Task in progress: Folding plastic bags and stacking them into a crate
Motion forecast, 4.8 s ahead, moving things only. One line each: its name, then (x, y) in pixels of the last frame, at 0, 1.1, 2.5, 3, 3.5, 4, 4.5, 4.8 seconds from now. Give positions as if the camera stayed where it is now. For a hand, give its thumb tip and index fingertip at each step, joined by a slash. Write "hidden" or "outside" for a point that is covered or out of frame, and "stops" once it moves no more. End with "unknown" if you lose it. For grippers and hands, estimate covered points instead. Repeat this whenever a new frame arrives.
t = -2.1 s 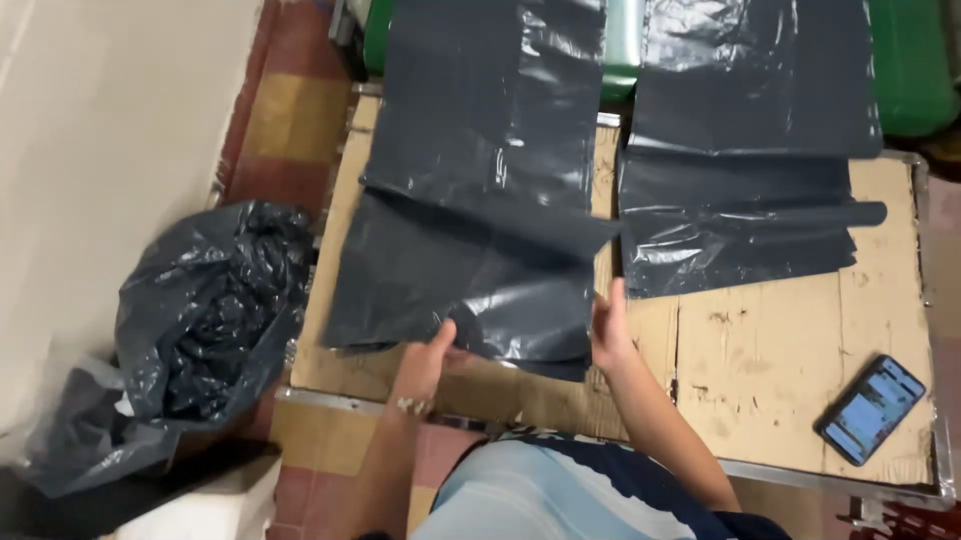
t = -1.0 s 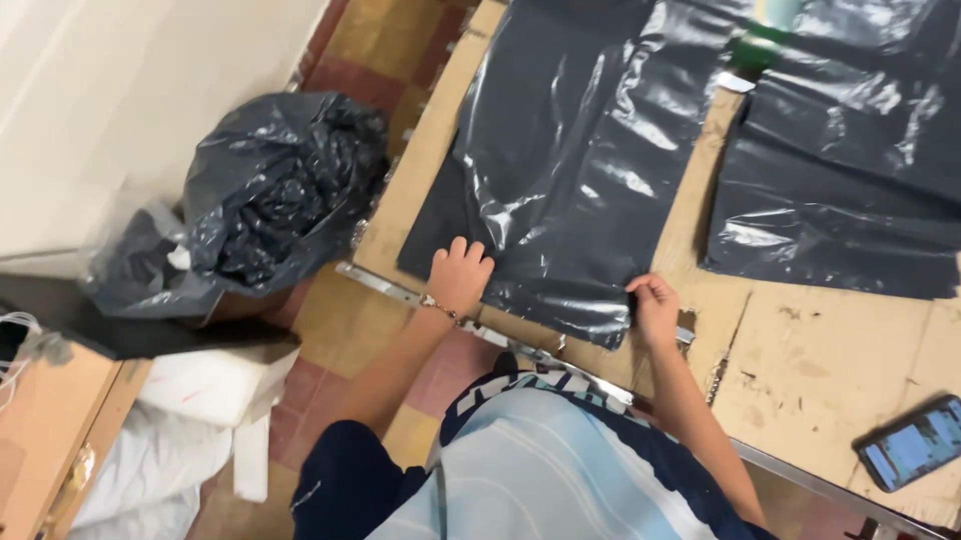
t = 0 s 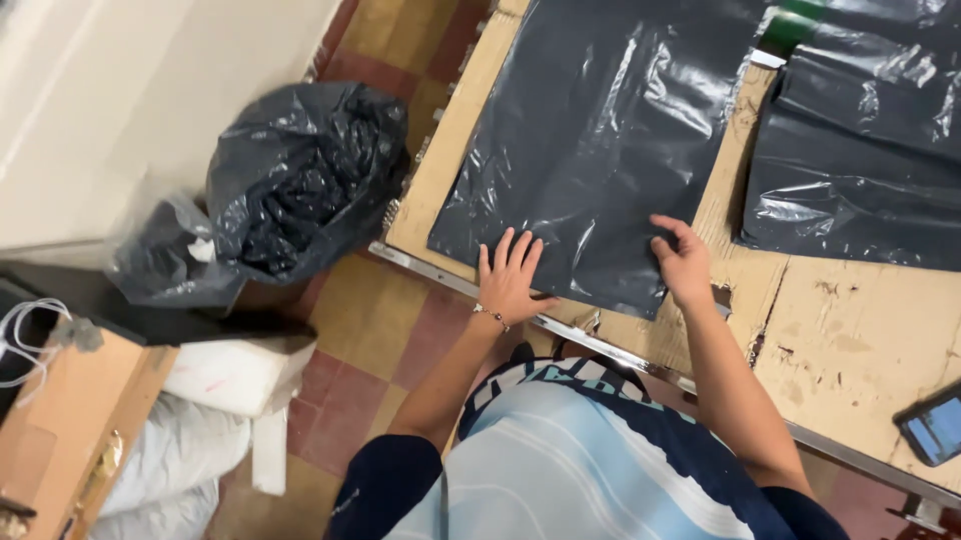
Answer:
dark gray plastic bag: (604, 143) (619, 160) (616, 227) (612, 225) (598, 252) (587, 242) (564, 210) (564, 210)
dark gray plastic bag: (868, 135) (868, 135) (868, 135) (868, 135) (868, 135) (868, 135) (812, 139) (803, 141)
left hand: (555, 301)/(537, 242) (528, 104)/(507, 107) (521, 165)/(500, 138) (553, 235)/(545, 184) (558, 300)/(548, 298) (522, 203)/(508, 197) (750, 181)/(716, 180) (754, 170)/(738, 171)
right hand: (657, 239)/(660, 214) (717, 117)/(730, 118) (719, 277)/(706, 275) (663, 232)/(686, 195) (552, 328)/(551, 310) (668, 289)/(653, 291) outside outside

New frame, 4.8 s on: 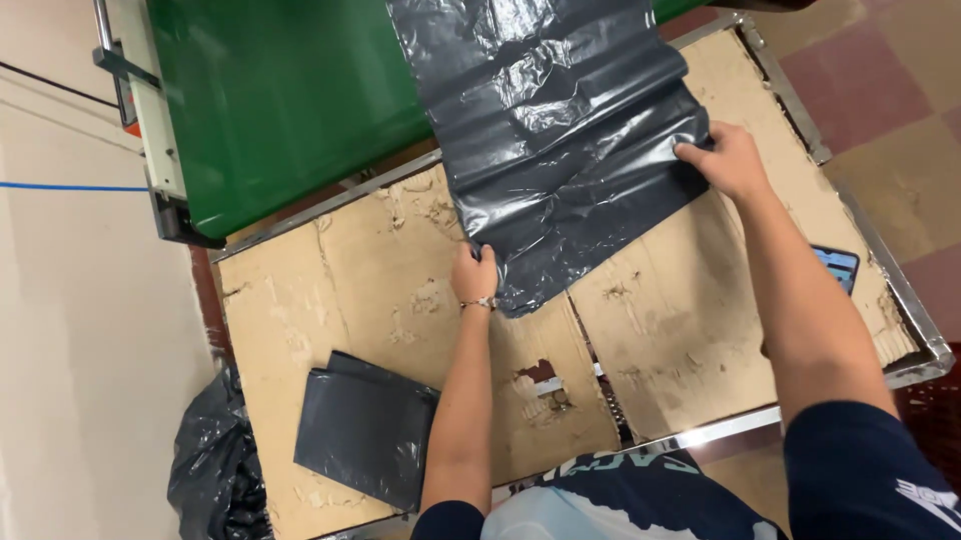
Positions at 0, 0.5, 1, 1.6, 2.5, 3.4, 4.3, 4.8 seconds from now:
dark gray plastic bag: (548, 127) (554, 239) (557, 458) (559, 256) (561, 255) (558, 336) (656, 334) (669, 369)
left hand: (487, 248)/(480, 253) (448, 357)/(448, 336) outside (448, 254)/(433, 253) (480, 243)/(517, 235) (509, 425)/(505, 403) (584, 310)/(567, 308) (620, 331)/(606, 325)
right hand: (678, 151)/(691, 143) (701, 295)/(733, 254) outside/(947, 388) (635, 171)/(645, 171) (630, 161)/(634, 161) (703, 371)/(687, 347) (707, 374)/(679, 377) (713, 390)/(776, 353)

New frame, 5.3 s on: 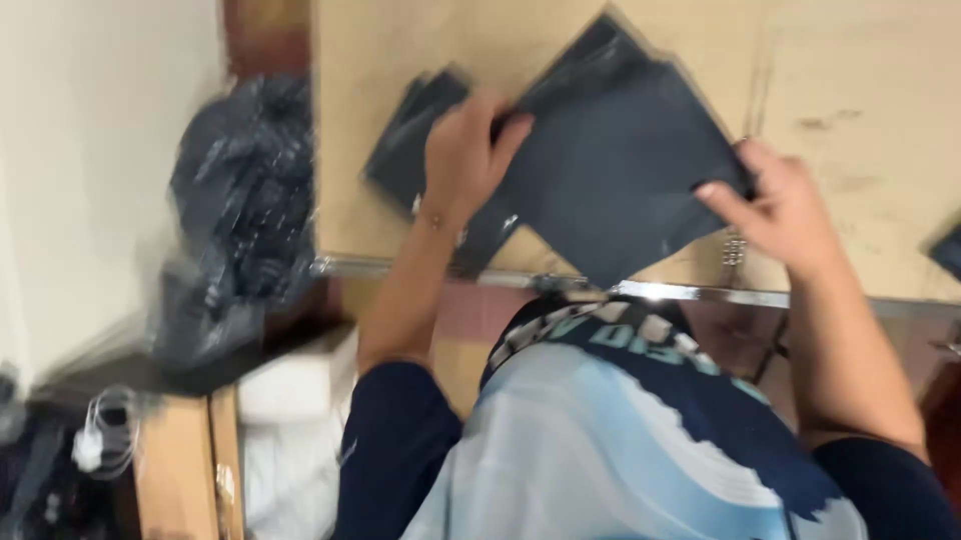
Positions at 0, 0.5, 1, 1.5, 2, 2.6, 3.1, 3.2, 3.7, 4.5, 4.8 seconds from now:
dark gray plastic bag: (413, 150) (448, 176) (490, 206) (539, 243) outside hidden hidden hidden hidden hidden hidden
dark gray plastic bag: (619, 153) (436, 178) (446, 172) (541, 193) outside outside outside outside outside hidden hidden
left hand: (521, 126)/(504, 117) (376, 136)/(363, 140) (411, 147)/(379, 122) (509, 186)/(506, 158) outside outside outside outside outside (578, 231)/(582, 221) (510, 112)/(512, 106)
right hand: (699, 188)/(727, 183) (490, 175)/(475, 138) (439, 304)/(419, 271) (569, 216)/(584, 137) outside outside outside outside outside (785, 170)/(798, 139) (700, 84)/(701, 78)

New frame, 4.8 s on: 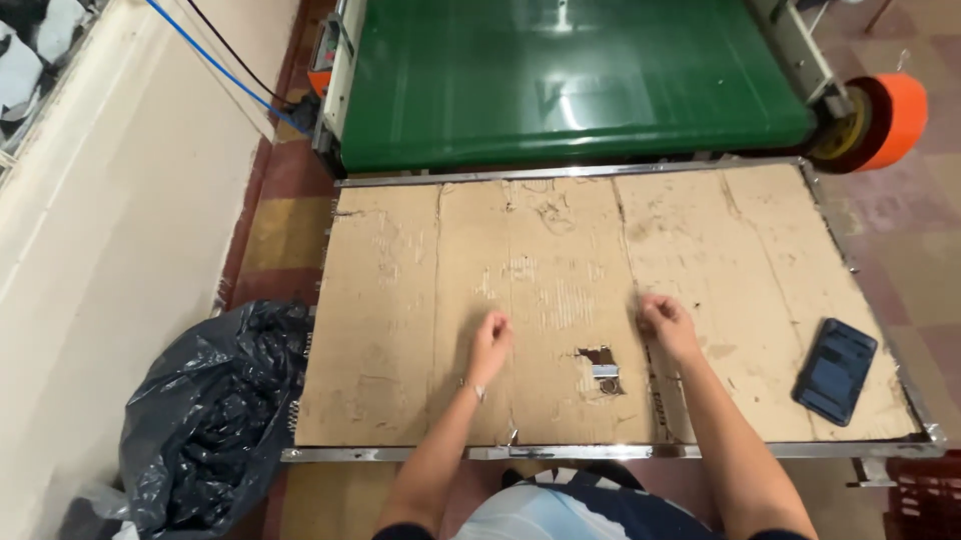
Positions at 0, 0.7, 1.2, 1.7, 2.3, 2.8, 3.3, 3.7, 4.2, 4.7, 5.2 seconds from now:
dark gray plastic bag: hidden (467, 5) (456, 96) (454, 201) (465, 278) (473, 273) (475, 280) (473, 280) (480, 334) (479, 348) (479, 345)
dark gray plastic bag: hidden (627, 1) (650, 94) (672, 196) (671, 249) stops
left hand: (509, 323)/(509, 319) (474, 190)/(472, 194) (434, 185)/(446, 191) (436, 394)/(419, 365) (378, 251)/(367, 241) (390, 391)/(383, 401) (504, 318)/(483, 288) (475, 292)/(472, 281) (375, 306)/(387, 311) (474, 338)/(459, 310) (435, 431)/(424, 392)
right hand: (644, 304)/(644, 301) (632, 179)/(630, 181) (643, 173)/(635, 185) (564, 346)/(589, 307) (563, 298)/(566, 292) (570, 342)/(586, 336) (538, 233)/(550, 204) (517, 215)/(515, 191) (561, 351)/(559, 349) (486, 359)/(484, 324) (493, 368)/(498, 328)

